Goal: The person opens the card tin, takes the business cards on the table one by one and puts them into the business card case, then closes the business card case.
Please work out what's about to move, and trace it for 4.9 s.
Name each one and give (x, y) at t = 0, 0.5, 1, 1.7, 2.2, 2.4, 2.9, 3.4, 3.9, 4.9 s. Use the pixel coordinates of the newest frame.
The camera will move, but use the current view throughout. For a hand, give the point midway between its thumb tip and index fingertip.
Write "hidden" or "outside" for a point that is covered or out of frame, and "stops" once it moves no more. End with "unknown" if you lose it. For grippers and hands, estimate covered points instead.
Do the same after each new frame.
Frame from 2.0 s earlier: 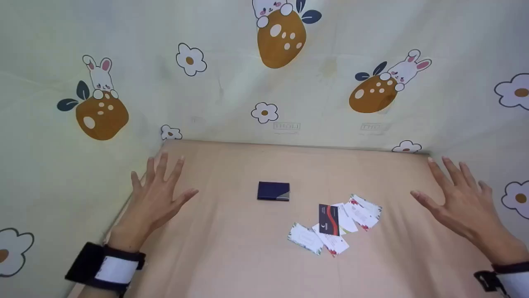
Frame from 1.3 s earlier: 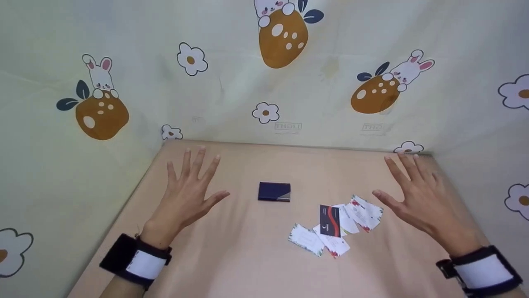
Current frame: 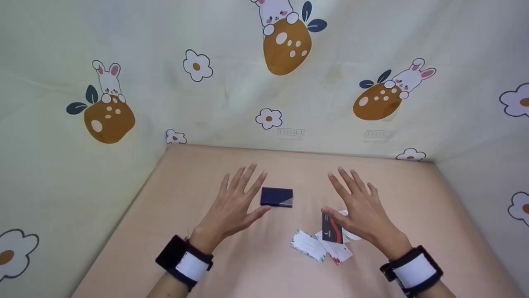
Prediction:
left hand: (263, 193) (280, 203) (282, 206) (279, 206) (273, 203) (271, 200) (267, 197) (265, 195) (263, 197) (263, 199)
right hand: (324, 195) (305, 197) (298, 200) (285, 202) (283, 202) (282, 203) (275, 203) stops

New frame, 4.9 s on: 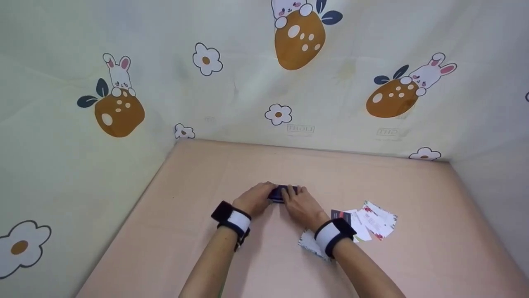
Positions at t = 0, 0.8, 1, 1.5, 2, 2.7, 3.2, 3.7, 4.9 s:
navy and silver business card case: (281, 195) (281, 193) (283, 193) (284, 189) (284, 186) stops
left hand: (271, 196) (271, 189) (272, 186) (272, 181) (272, 181) (274, 182) stops

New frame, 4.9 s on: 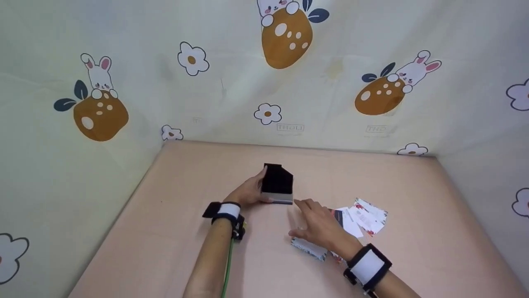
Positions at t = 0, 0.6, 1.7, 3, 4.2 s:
white business card with green leaf border: (308, 247) (306, 241) (308, 245) (290, 219) (278, 186)
right hand: (288, 219) (296, 238) (306, 250) (286, 224) (279, 191)

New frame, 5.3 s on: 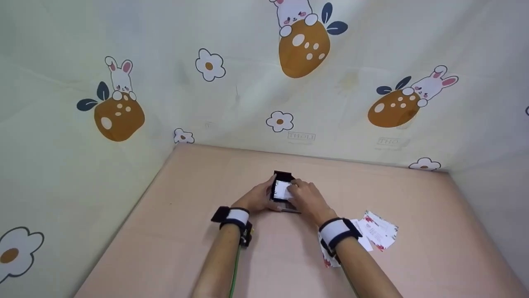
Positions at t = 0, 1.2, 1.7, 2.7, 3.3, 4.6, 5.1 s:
dark business card with red stripe: (345, 227) (345, 227) (345, 227) (345, 227) (345, 227) (339, 233) (337, 234)
right hand: (285, 195) (285, 196) (285, 198) (285, 209) (286, 204) (331, 238) (336, 238)

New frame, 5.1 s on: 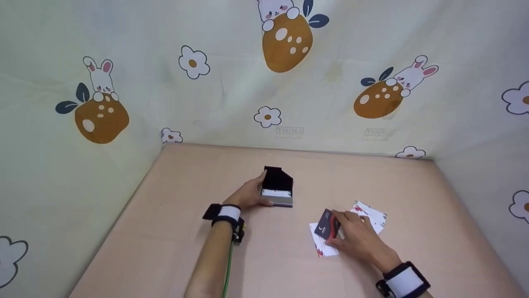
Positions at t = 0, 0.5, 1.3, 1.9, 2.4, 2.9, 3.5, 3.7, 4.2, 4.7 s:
dark business card with red stripe: (327, 225) (326, 227) (326, 228) (327, 224) (309, 199) (299, 189) (291, 180) (289, 181) (278, 180) (277, 182)
right hand: (327, 229) (327, 224) (328, 230) (328, 228) (312, 204) (301, 194) (294, 184) (292, 183) (282, 183) (279, 185)

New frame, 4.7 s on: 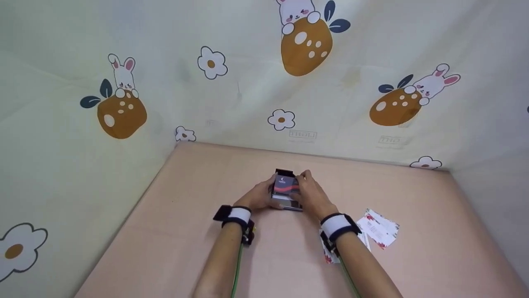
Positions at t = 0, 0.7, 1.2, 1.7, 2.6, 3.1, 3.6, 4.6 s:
dark business card with red stripe: (288, 185) (285, 189) (284, 191) (283, 195) stops
white business card with red flowers: (329, 252) (329, 252) (329, 252) (329, 252) (329, 252) (329, 252) (329, 243) (332, 242)
right hand: (290, 188) (287, 191) (285, 193) (285, 202) (291, 207) (313, 220) (328, 238) (334, 251)

